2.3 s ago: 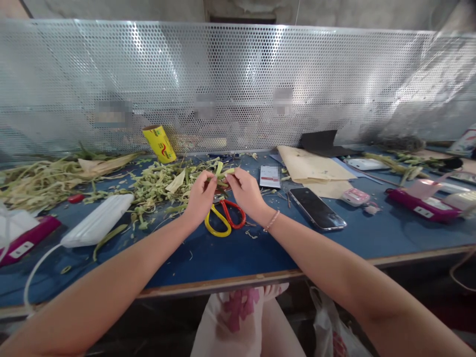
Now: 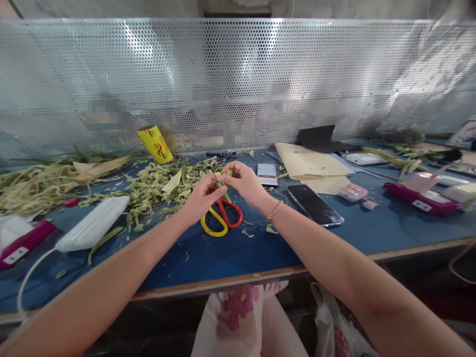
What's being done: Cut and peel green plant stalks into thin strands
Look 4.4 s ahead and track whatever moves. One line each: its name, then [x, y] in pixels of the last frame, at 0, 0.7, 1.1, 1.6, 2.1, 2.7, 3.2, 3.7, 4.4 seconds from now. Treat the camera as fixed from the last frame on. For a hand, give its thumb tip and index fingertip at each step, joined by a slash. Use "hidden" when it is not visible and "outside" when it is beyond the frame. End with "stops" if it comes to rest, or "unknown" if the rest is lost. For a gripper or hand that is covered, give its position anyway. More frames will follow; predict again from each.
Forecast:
left hand: [229, 188]/[223, 186] [223, 184]/[222, 189] [222, 183]/[222, 182] [220, 186]/[218, 184] [221, 188]/[214, 182] [217, 183]/[213, 181] [218, 180]/[217, 176] [218, 179]/[216, 178] [218, 179]/[213, 182]
right hand: [217, 178]/[223, 174] [224, 166]/[224, 172] [226, 166]/[220, 164] [221, 174]/[219, 175] [216, 183]/[220, 184] [219, 182]/[223, 178] [221, 179]/[224, 173] [221, 176]/[225, 169] [220, 176]/[222, 172]

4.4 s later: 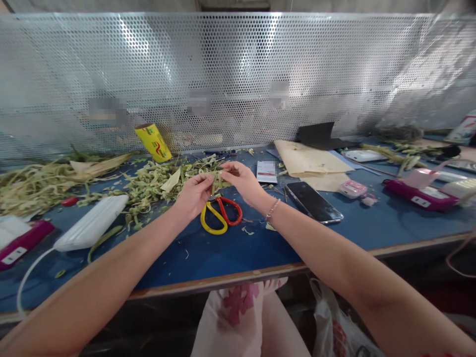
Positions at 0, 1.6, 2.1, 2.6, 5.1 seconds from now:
right hand: [219, 174]/[221, 170] [225, 170]/[224, 174] [222, 172]/[223, 176] [223, 173]/[223, 176] [214, 180]/[218, 184]

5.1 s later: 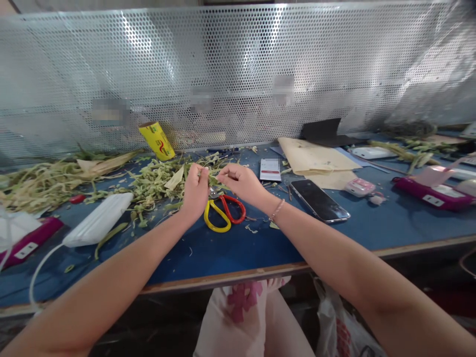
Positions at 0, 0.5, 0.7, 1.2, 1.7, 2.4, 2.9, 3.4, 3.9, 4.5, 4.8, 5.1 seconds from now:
short green plant stalk strip: [212, 178] [216, 179] [218, 177] [222, 176] [218, 179] [216, 178] [217, 173] [218, 173] [224, 175] [217, 173] stops
right hand: [218, 177]/[221, 181] [220, 178]/[225, 187] [224, 173]/[226, 181] [226, 172]/[224, 178] [219, 176]/[221, 178] [219, 173]/[222, 179] [225, 165]/[230, 172] [226, 163]/[233, 171] [228, 160]/[236, 169] [219, 167]/[225, 177] [221, 173]/[227, 183] [222, 173]/[221, 173]

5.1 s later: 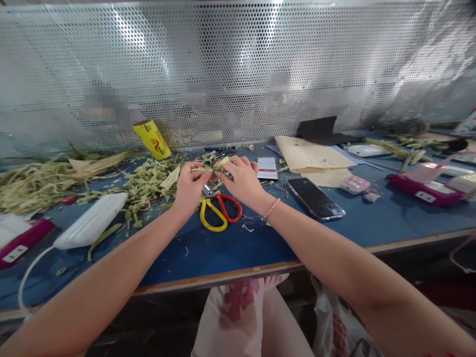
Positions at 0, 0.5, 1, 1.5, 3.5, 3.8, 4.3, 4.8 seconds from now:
left hand: [214, 171]/[203, 167] [215, 170]/[212, 172] [209, 168]/[207, 179] [207, 165]/[199, 179] [206, 162]/[198, 173] [204, 159]/[198, 172] [211, 171]/[209, 180] [208, 168]/[206, 179]

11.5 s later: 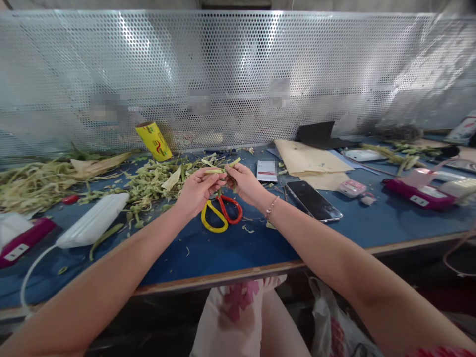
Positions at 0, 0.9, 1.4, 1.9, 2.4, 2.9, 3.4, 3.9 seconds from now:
short green plant stalk strip: [224, 172] [218, 175] [213, 173] [215, 176] [219, 179] stops
left hand: [222, 175]/[219, 171] [218, 176]/[213, 180] [209, 176]/[206, 184] [218, 183]/[210, 190] [220, 185]/[212, 193] [215, 182]/[208, 190] [220, 190]/[214, 193] [216, 176]/[212, 192]
right hand: [222, 165]/[228, 173] [218, 177]/[219, 176] [218, 179]/[220, 176] [220, 177]/[215, 173] [217, 177]/[218, 172] [222, 175]/[222, 171] [217, 181]/[219, 180] [218, 182]/[224, 184]

